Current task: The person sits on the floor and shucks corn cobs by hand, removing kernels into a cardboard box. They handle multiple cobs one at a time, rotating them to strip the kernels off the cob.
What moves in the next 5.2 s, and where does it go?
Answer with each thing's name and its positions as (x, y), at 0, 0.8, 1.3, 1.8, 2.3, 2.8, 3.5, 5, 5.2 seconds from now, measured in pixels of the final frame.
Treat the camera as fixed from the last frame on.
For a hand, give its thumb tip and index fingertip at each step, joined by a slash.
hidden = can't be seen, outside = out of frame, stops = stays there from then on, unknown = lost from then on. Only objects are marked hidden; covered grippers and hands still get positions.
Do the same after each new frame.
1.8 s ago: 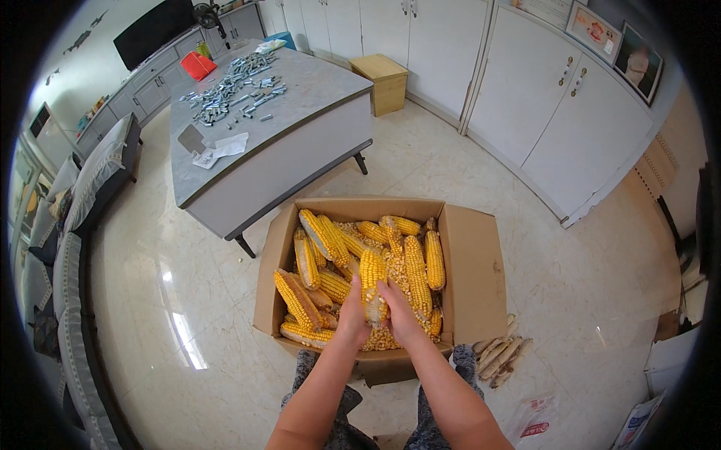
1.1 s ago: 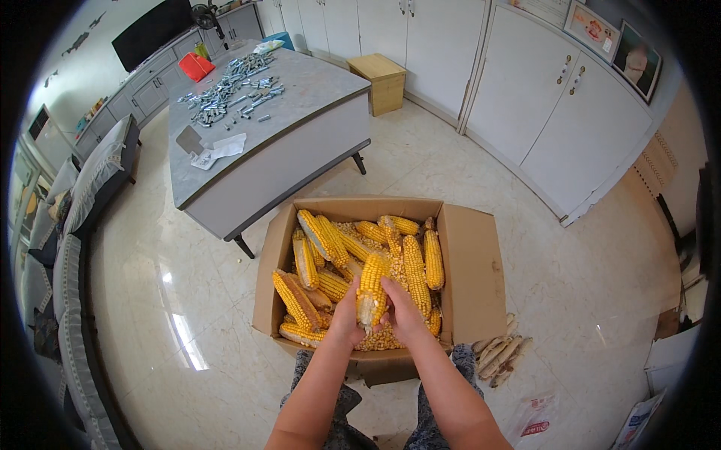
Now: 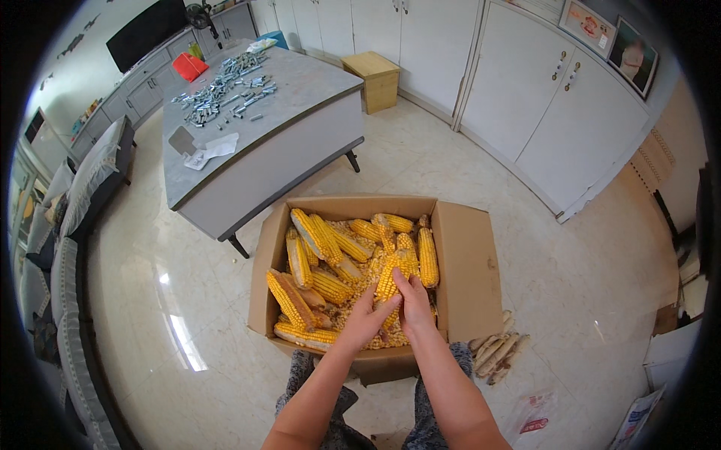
partly shelled yellow corn cob: (390, 287) (399, 292) (402, 285) (403, 284) (403, 287) (404, 284) (410, 273) (383, 274) (380, 273)
left hand: (392, 294)/(389, 286) (391, 291)/(396, 287) (394, 289)/(402, 285) (394, 289)/(399, 283) (393, 287)/(401, 285) (398, 292)/(393, 276) (388, 279)/(387, 272) (365, 278)/(385, 293) (361, 275)/(383, 292)
right hand: (399, 269)/(397, 270) (410, 269)/(406, 271) (415, 266)/(405, 268) (416, 266)/(404, 266) (417, 268)/(406, 267) (416, 269)/(409, 266) (417, 268)/(425, 252) (379, 289)/(398, 260) (378, 289)/(394, 259)

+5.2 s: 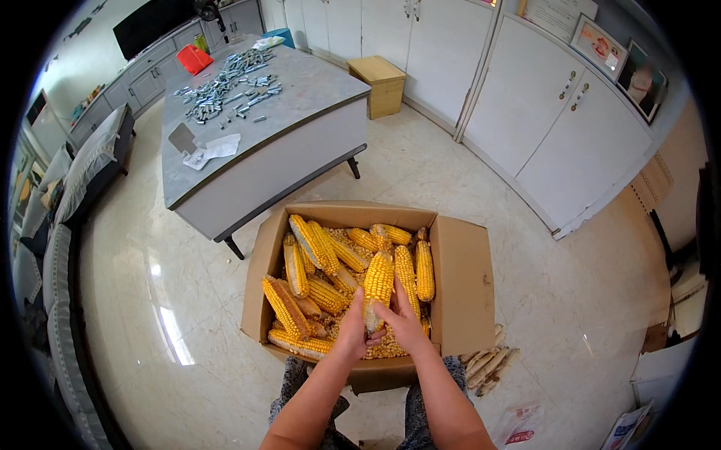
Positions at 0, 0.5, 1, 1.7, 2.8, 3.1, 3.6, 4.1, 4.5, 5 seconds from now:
partly shelled yellow corn cob: (379, 288) (381, 289) (360, 284) (362, 286) (364, 287) (366, 286) (364, 293) (361, 300) (373, 303) (383, 304)
left hand: (360, 289)/(381, 306) (361, 293)/(379, 309) (350, 294)/(359, 302) (359, 299)/(354, 300) (361, 299)/(359, 303) (357, 298)/(361, 306) (355, 309)/(360, 314) (343, 309)/(365, 319) (366, 309)/(373, 305) (373, 313)/(381, 306)
right hand: (376, 304)/(393, 274) (373, 302)/(387, 279) (375, 303)/(384, 293) (372, 305)/(376, 307) (375, 307)/(383, 306) (375, 306)/(377, 310) (370, 302)/(382, 289) (363, 315)/(371, 286) (379, 297)/(380, 288) (392, 292)/(389, 286)

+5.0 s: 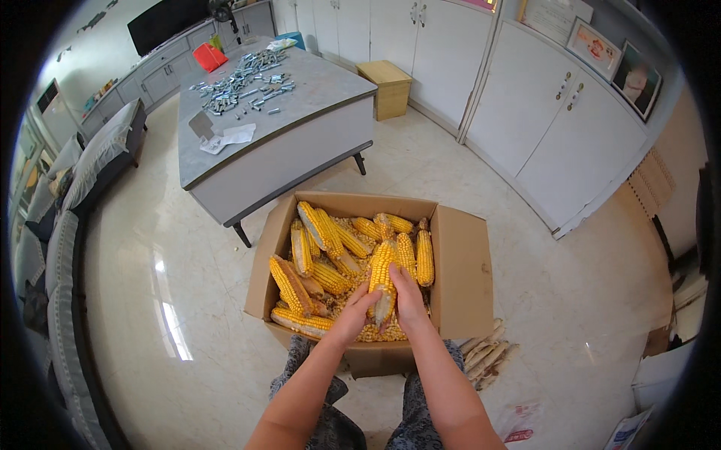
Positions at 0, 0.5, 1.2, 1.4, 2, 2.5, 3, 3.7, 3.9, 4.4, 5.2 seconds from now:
partly shelled yellow corn cob: (384, 280) (387, 281) (392, 289) (397, 286) (405, 282) (406, 284) (403, 286) (402, 289) stops
left hand: (374, 287)/(382, 283) (385, 288)/(388, 282) (384, 289)/(392, 287) (393, 288)/(390, 280) (386, 287)/(389, 283) (389, 285)/(390, 276) (393, 286)/(396, 285) (396, 291)/(396, 287) (392, 286)/(392, 284) (395, 287)/(391, 285) (397, 292)/(390, 281)
right hand: (393, 266)/(390, 266) (397, 265)/(398, 263) (397, 266)/(397, 265) (401, 265)/(410, 268) (405, 263)/(427, 274) (414, 263)/(423, 269) unknown

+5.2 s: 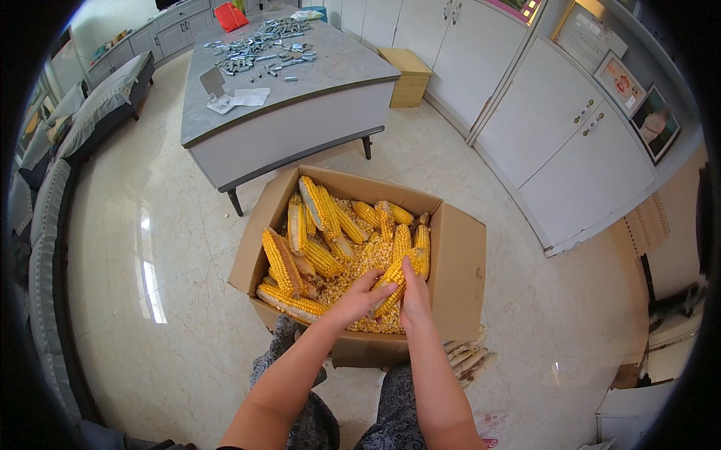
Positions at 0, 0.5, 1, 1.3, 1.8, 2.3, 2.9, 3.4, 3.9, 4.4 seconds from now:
left hand: (396, 285)/(387, 272) (389, 275)/(388, 274) (397, 281)/(388, 271) (393, 279)/(388, 275) (393, 282)/(383, 271) (390, 285)/(386, 277) (386, 287)/(384, 276) (388, 284)/(382, 274) (385, 291)/(384, 287) (371, 271)/(366, 271)
right hand: (407, 258)/(410, 266) (410, 258)/(406, 261) (410, 259)/(406, 261) (409, 258)/(407, 258) (409, 258)/(418, 271) (409, 257)/(421, 268) (409, 257)/(420, 266) (414, 256)/(426, 267) (404, 262)/(415, 263) (416, 263)/(404, 261)

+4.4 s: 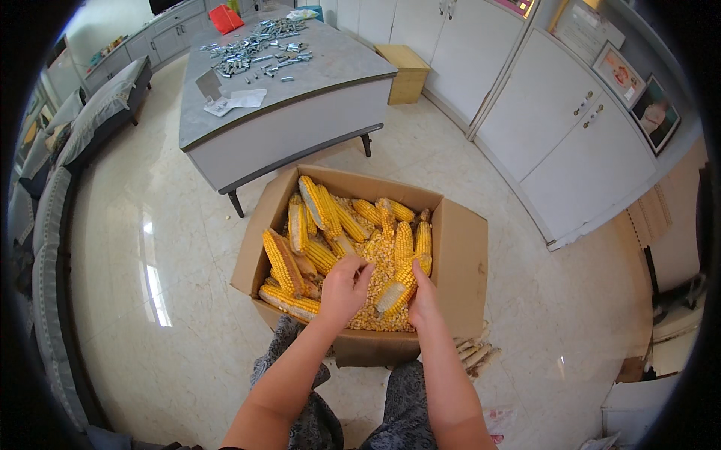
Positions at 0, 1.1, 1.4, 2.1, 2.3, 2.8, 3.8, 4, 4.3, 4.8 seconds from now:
partly shelled yellow corn cob: (400, 287) (386, 264) (386, 263) (385, 266) (385, 271) (385, 274) (389, 280) stops
left hand: (371, 269)/(366, 269) (370, 265)/(384, 267) (372, 266)/(383, 266) (367, 260)/(381, 275) (369, 262)/(381, 279) (369, 263)/(381, 271) (389, 275)/(387, 282) (383, 274)/(383, 278) (390, 277)/(387, 280) (391, 274)/(388, 279)
right hand: (416, 260)/(404, 258) (381, 269)/(402, 248) (388, 262)/(402, 247) (396, 263)/(391, 251) (386, 272)/(390, 254) (392, 267)/(391, 253) (401, 258)/(403, 260) (408, 252)/(403, 254) (407, 254)/(403, 254) (404, 253)/(412, 259)

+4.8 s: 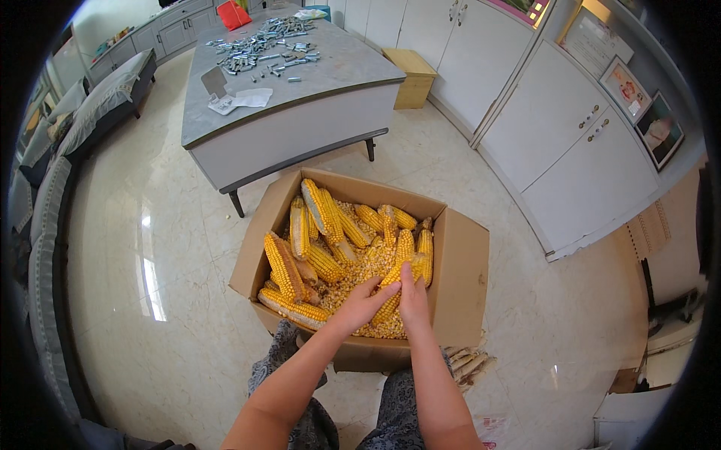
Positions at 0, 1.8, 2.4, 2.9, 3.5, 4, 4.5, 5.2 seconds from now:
partly shelled yellow corn cob: (395, 288) (408, 290) (404, 288) (400, 288) (397, 289) (395, 284) (386, 276) (384, 277)
left hand: (394, 284)/(391, 288) (390, 284)/(387, 292) (398, 290)/(391, 287) (394, 290)/(389, 279) (395, 290)/(391, 273) (386, 278)/(400, 292) (373, 269)/(386, 293) (371, 268)/(383, 294)
right hand: (408, 263)/(414, 269) (424, 265)/(429, 263) (417, 267)/(418, 266) (414, 266)/(416, 275) (414, 269)/(402, 268) (412, 269)/(401, 262) (387, 278)/(393, 259) (386, 282)/(395, 263)

